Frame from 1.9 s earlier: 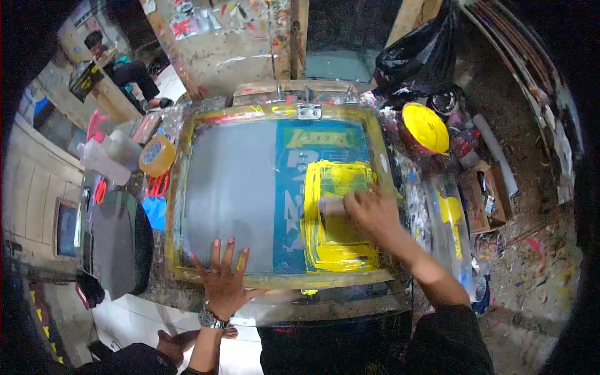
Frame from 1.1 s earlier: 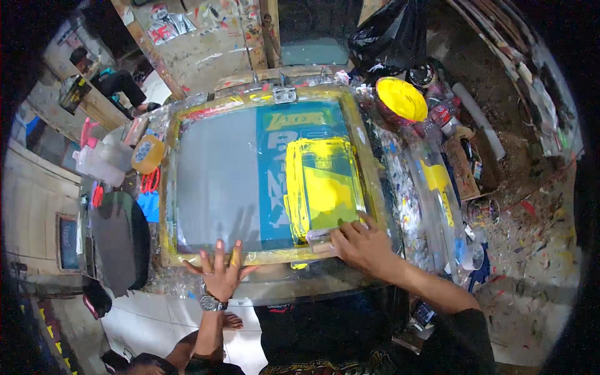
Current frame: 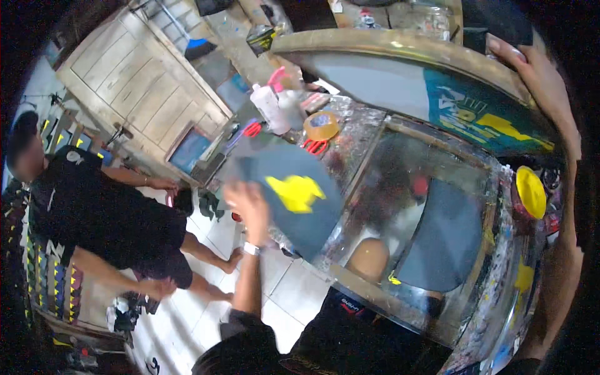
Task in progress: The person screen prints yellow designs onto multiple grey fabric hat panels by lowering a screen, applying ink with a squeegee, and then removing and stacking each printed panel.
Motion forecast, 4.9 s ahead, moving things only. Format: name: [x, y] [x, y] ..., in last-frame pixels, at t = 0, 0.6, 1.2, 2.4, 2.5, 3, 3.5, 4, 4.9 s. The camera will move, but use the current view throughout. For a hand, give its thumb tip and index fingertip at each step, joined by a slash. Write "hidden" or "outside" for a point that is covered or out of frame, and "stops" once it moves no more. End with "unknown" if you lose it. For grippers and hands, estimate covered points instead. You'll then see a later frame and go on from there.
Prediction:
wooden screen printing frame: [422, 94] [427, 90] [420, 142] [414, 198] [411, 199] [406, 194] [410, 196] [433, 133] [423, 95]
small squeegee: [506, 52] [501, 86] [489, 129] [458, 187] [455, 192] [452, 192] [429, 265] [504, 121] hidden
blue-grey fabric hat panel: [291, 197] [264, 194] [264, 194] hidden hidden hidden hidden hidden hidden
left hand: [257, 183]/[244, 179] [404, 281]/[417, 254] [399, 248]/[392, 206] [356, 255]/[351, 254] [353, 255]/[349, 254] [359, 254]/[355, 256] [359, 250]/[354, 254] [417, 238]/[393, 211] [362, 242]/[362, 216]
right hand: [511, 52]/[523, 53] [481, 31]/[518, 59] [478, 134]/[503, 130] [461, 200]/[464, 190] [458, 203]/[462, 193] [456, 203]/[463, 197] [426, 276]/[438, 268] [489, 121]/[519, 133] [477, 31]/[516, 63]

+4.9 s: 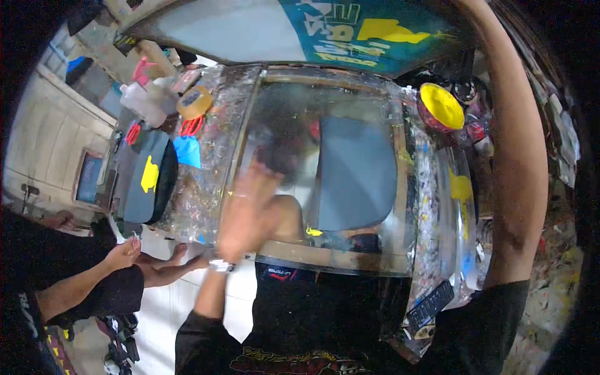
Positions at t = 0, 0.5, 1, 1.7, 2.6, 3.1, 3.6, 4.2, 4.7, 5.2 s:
wooden screen printing frame: [295, 33] [296, 19] [296, 98] [294, 145] [299, 146] [299, 146] [302, 94] [289, 28] [299, 26] [293, 26]
small squeegee: hidden hidden [378, 82] [344, 142] [344, 150] [344, 215] [383, 67] outside hidden hidden
blue-grey fabric hat panel: [356, 174] [352, 176] [361, 190] [361, 190] [361, 190] [361, 190] [361, 190] [204, 191] [146, 170] [146, 170]
left hand: [261, 210]/[251, 182] [316, 235]/[322, 208] [272, 187]/[248, 158] [258, 221]/[257, 225] [260, 220]/[259, 225] [260, 220]/[259, 225] [276, 166]/[238, 140] [160, 214]/[168, 221] [307, 220]/[303, 188] [327, 235]/[326, 205]
right hand: outside outside [366, 92]/[400, 84] [344, 153]/[350, 144] [346, 155]/[357, 147] [350, 218]/[358, 210] [356, 75]/[409, 74] outside outside outside

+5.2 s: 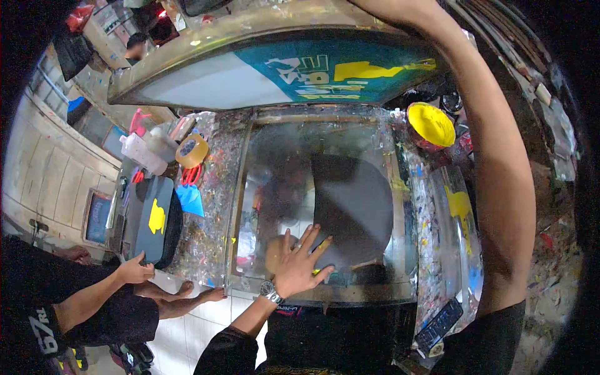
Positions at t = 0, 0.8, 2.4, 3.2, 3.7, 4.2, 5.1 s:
wooden screen printing frame: [277, 67] [297, 185] [292, 78] [277, 77] [282, 69] [289, 177] [299, 183]
small squeegee: hidden [349, 240] [333, 10] hidden hidden [348, 211] [355, 241]
dark grey fabric hat panel: [351, 210] hidden [147, 220] stops
dark grey fabric hat panel: hidden hidden hidden [352, 208] [350, 212] [155, 223] [155, 223]
left hand: [332, 268]/[329, 239] [276, 257]/[279, 261] [305, 260]/[280, 241] [308, 252]/[299, 221] [327, 270]/[327, 238] [262, 236]/[255, 225] [278, 264]/[276, 265]
right hand: outside [357, 242]/[359, 233] [325, 13]/[373, 9] outside/[382, 8] outside [341, 210]/[363, 189] [362, 238]/[361, 230]

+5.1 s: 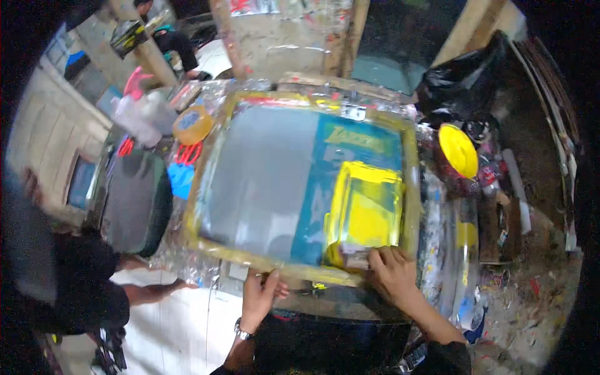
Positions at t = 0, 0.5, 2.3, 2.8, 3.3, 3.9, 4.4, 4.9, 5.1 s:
wooden screen printing frame: [307, 186] [309, 189] hidden hidden hidden [312, 198] [319, 195] [316, 198] [306, 173]
small squeegee: [361, 258] [352, 234] hidden hidden hidden [353, 203] [367, 165] [357, 265] [391, 218]
dark grey fabric hat panel: hidden hidden [356, 228] [362, 230] [369, 264] stops
left hand: [273, 272]/[271, 271] [268, 270]/[265, 267] [317, 256]/[322, 226] [318, 258]/[326, 230] [273, 233]/[261, 197] [256, 264]/[256, 264] [256, 267]/[258, 268] [248, 263]/[250, 260] [241, 248]/[230, 231]
right hand: [369, 255]/[369, 247] [362, 238]/[367, 230] unknown

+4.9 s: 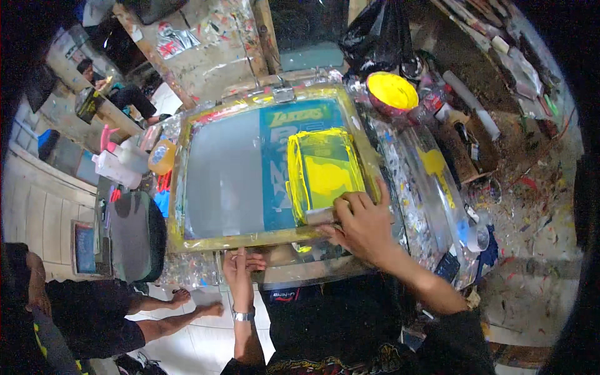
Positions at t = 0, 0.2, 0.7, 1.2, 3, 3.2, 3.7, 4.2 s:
wooden screen printing frame: [270, 169] [254, 152] [244, 62] [240, 56] [234, 66] [232, 66] [267, 169] [272, 169]
small squeegee: [325, 216] [316, 153] outside outside hidden hidden [321, 197] [311, 139]
dark grey fabric hat panel: [334, 211] [334, 211] [328, 140] [291, 170] [128, 233] [128, 233] [128, 233] hidden
dark grey fabric hat panel: hidden hidden [342, 193] [342, 193] [324, 187] [323, 193] hidden hidden
left hand: [238, 247]/[241, 246] [218, 223]/[210, 216] [292, 179]/[270, 163] [263, 191]/[257, 186] [307, 218]/[302, 190] [306, 215]/[300, 185] [251, 243]/[252, 244] [256, 251]/[257, 254]
right hand: [323, 224]/[338, 208] [310, 162]/[344, 145] outside outside outside outside [326, 206]/[334, 193] [318, 145]/[322, 135]

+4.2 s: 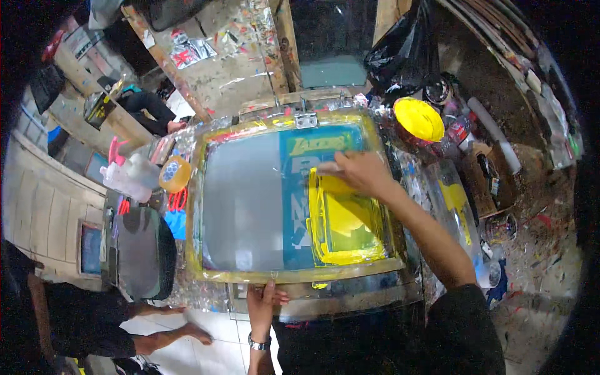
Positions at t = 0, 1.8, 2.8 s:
wooden screen printing frame: [291, 197] hidden [328, 208]
small squeegee: [334, 169] hidden [358, 259]
left hand: [272, 281]/[271, 282] [133, 245]/[125, 234] [252, 264]/[251, 264]

